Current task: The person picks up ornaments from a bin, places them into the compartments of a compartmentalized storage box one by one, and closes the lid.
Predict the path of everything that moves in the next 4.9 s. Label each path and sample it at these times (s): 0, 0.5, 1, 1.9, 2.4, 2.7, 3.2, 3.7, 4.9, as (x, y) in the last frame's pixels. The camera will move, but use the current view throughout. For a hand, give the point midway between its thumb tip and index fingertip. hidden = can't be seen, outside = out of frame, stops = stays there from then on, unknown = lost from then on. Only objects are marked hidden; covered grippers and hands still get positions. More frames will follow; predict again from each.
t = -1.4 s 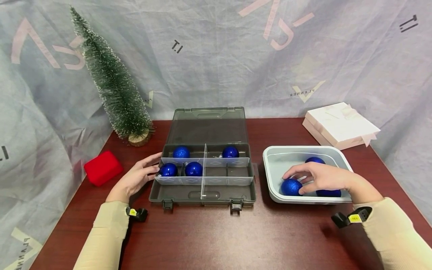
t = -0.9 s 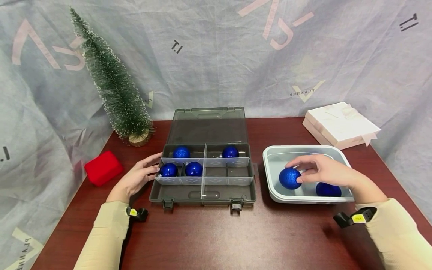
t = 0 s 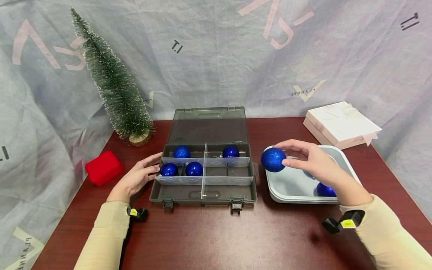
glittery blue ball ornament: (273, 160) (252, 156) (233, 157) (216, 164) (215, 167) stops
right hand: (281, 154) (260, 152) (239, 155) (220, 162) (219, 164) (218, 166) (220, 166) (235, 159) (313, 159)

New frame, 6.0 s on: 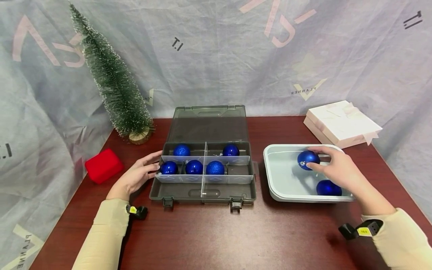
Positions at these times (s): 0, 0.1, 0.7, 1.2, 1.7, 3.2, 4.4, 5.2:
satin blue ball ornament: (308, 160) (306, 158) (285, 146) (260, 149) (243, 156) (237, 167) stops
satin blue ball ornament: (329, 189) (329, 189) (329, 189) (329, 189) (329, 189) (329, 189) (329, 189) (315, 187)
right hand: (309, 157) (308, 155) (290, 143) (264, 146) (246, 154) (240, 163) (321, 165) (312, 183)

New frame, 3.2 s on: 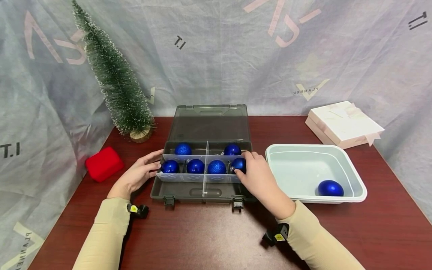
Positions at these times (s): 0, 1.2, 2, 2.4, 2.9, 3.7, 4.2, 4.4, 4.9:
satin blue ball ornament: (331, 189) (331, 189) (318, 188) (311, 185) (294, 164) (234, 165) (198, 171) (191, 175) (182, 182)
right hand: (242, 163) (323, 165) (315, 184) (311, 179) (298, 159) (238, 160) (203, 167) (194, 170) (183, 179)

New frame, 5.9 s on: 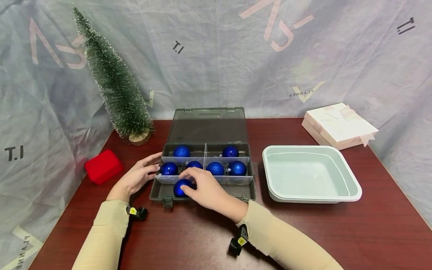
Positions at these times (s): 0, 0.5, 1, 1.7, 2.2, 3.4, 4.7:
translucent gray storage box lid: (209, 126) (209, 126) (209, 126) (209, 126) (208, 122) (205, 115) (203, 137)
left hand: (164, 159) (162, 152) (164, 128) (169, 121) (167, 118) (156, 115) (151, 135)
right hand: (183, 182) (212, 163) (255, 117) (251, 125) (251, 124) (259, 118) (260, 135)

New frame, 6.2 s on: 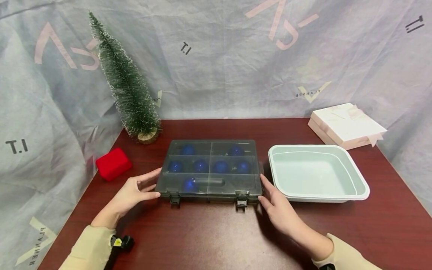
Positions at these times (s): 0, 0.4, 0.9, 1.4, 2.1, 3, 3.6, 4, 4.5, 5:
left hand: (164, 181) (165, 184) (164, 182) (217, 185) (236, 201) (234, 204) (234, 204) (234, 204) (235, 205) (231, 201)
right hand: (261, 185) (262, 186) (262, 187) (261, 186) (261, 187) (249, 209) (244, 209) (243, 196) (243, 193) (244, 193)

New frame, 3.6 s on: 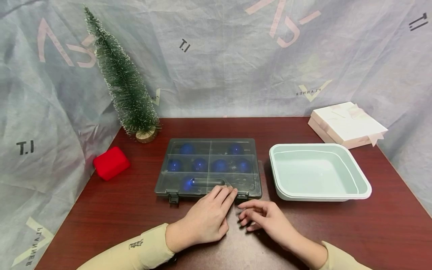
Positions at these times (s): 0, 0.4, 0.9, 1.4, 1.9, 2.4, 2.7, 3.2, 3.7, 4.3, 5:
left hand: (233, 204) (233, 204) (234, 205) (231, 201) (188, 194) (168, 193) stops
right hand: (243, 210) (242, 197) (243, 193) (243, 193) (243, 193) (243, 193) (241, 193) (190, 211) (182, 204) (178, 208) (173, 193)

